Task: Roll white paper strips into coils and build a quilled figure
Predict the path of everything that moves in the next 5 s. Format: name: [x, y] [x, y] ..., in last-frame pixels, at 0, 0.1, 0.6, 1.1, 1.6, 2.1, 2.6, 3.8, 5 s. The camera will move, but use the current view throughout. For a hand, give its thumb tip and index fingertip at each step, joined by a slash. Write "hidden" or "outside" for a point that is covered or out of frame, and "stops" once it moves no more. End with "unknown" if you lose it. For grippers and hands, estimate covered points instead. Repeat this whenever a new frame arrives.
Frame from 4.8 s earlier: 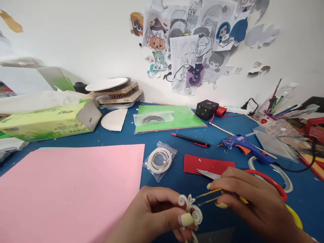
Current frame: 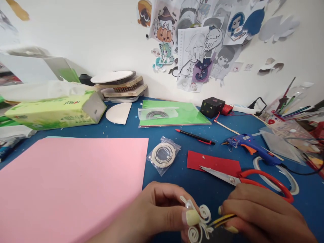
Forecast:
white quilled paper figure: [197, 220] [198, 221] [202, 232] [202, 228] [195, 214] [185, 191] [188, 193] [186, 188] [187, 189]
yellow tweezers: [229, 218] [229, 217] [224, 223] [224, 220] [231, 196] [219, 185] [213, 186] stops
left hand: [205, 217]/[200, 218] [203, 219]/[200, 221] [206, 237]/[203, 235] [205, 228]/[201, 224] [199, 213]/[195, 206] [194, 192]/[191, 194] [195, 193]/[188, 192] [192, 187]/[192, 185] [188, 181]/[193, 182]
right hand: [230, 224]/[222, 216] [229, 223]/[221, 218] [227, 233]/[224, 233] [228, 226]/[223, 224] [229, 194]/[221, 189] [222, 190]/[213, 178] [219, 194]/[212, 182] stops

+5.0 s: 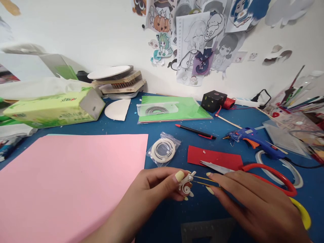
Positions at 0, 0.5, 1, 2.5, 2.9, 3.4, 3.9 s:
white quilled paper figure: [186, 184] [183, 184] [184, 184] [182, 184] [180, 179] [179, 179] [178, 177]
yellow tweezers: [213, 183] [212, 183] [212, 184] [211, 181] [210, 172] [207, 175] [206, 177]
left hand: [187, 176]/[193, 177] [190, 181]/[189, 181] [191, 179]/[187, 185] [193, 181]/[184, 185] [188, 176]/[181, 180] [186, 176]/[182, 179] [186, 174]/[180, 177]
right hand: [218, 190]/[210, 178] [219, 192]/[213, 180] [232, 204]/[216, 187] [215, 177]/[208, 182] [215, 173]/[209, 172] [213, 176]/[207, 173] [212, 179]/[206, 174]

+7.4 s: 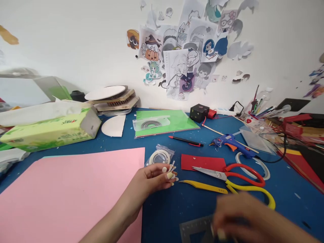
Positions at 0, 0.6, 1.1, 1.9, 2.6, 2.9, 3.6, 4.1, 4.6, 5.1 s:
white quilled paper figure: [170, 172] [176, 171] [172, 173] [176, 182] [179, 185] [181, 187] [182, 189] [181, 187] [182, 189] [183, 189]
yellow tweezers: [204, 186] [204, 186] [201, 183] [204, 171] [197, 177] [197, 179] [197, 180] [197, 180] [193, 178] [197, 180]
left hand: [176, 173]/[174, 168] [177, 178]/[178, 166] [177, 172]/[175, 170] [181, 181]/[178, 177] [186, 186]/[181, 185] [187, 187]/[182, 187] [188, 191]/[186, 189] [188, 188]/[183, 188] [188, 190]/[184, 189] [190, 191]/[184, 189]

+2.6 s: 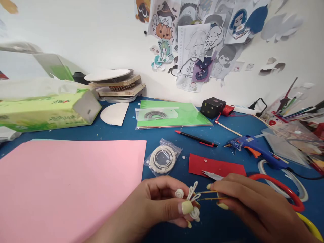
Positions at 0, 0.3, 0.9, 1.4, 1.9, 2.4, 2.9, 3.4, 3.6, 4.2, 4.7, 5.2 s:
white quilled paper figure: [189, 202] [192, 205] [194, 209] [192, 205] [194, 209] [196, 210] [198, 215] [195, 214] [189, 205] [187, 197] [192, 205] [192, 210]
yellow tweezers: [220, 196] [220, 199] [219, 200] [216, 197] [214, 197] [219, 199] [220, 204] [220, 205] [238, 198] [214, 208] [213, 204] [210, 209]
left hand: [201, 206]/[192, 201] [202, 209]/[194, 205] [203, 215]/[198, 210] [204, 211]/[195, 207] [204, 214]/[197, 209] [207, 216]/[197, 209] [208, 222]/[198, 216] [207, 220]/[197, 214] [199, 208]/[191, 205] [194, 194]/[187, 193] [196, 197]/[195, 197] [194, 202]/[187, 187]
right hand: [225, 202]/[213, 192] [225, 204]/[212, 194] [228, 206]/[214, 197] [231, 215]/[213, 197] [242, 223]/[213, 196] [228, 209]/[216, 193] [227, 214]/[216, 200] [231, 215]/[219, 203] [236, 199]/[223, 191] [219, 207]/[210, 205] [220, 204]/[209, 200] [221, 212]/[210, 208]

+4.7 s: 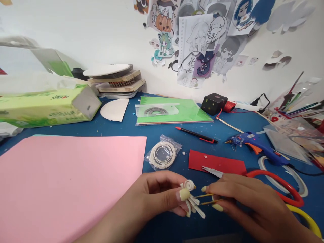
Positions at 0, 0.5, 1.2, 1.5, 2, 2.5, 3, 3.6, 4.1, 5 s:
white quilled paper figure: [191, 199] [191, 204] [192, 229] [193, 220] [185, 193] [191, 193] [199, 193] [194, 185] [196, 189] [199, 197]
yellow tweezers: [212, 198] [210, 203] [211, 222] [211, 212] [227, 189] [223, 192] [239, 197] [230, 206] [228, 189] [234, 200]
left hand: [195, 191]/[194, 191] [193, 196]/[187, 181] [197, 228]/[190, 202] [196, 216]/[189, 193] [188, 190]/[189, 181] [195, 190]/[190, 186] [192, 199]/[199, 198] [196, 191]/[195, 193] [193, 188]/[196, 192] [207, 206]/[208, 213]
right hand: [219, 199]/[209, 194] [220, 206]/[209, 202] [220, 221]/[209, 221] [217, 214]/[209, 212] [217, 189]/[207, 186] [207, 194]/[208, 196] [220, 193]/[220, 198] [210, 200]/[211, 203] [210, 196]/[211, 190] [213, 204]/[208, 194]

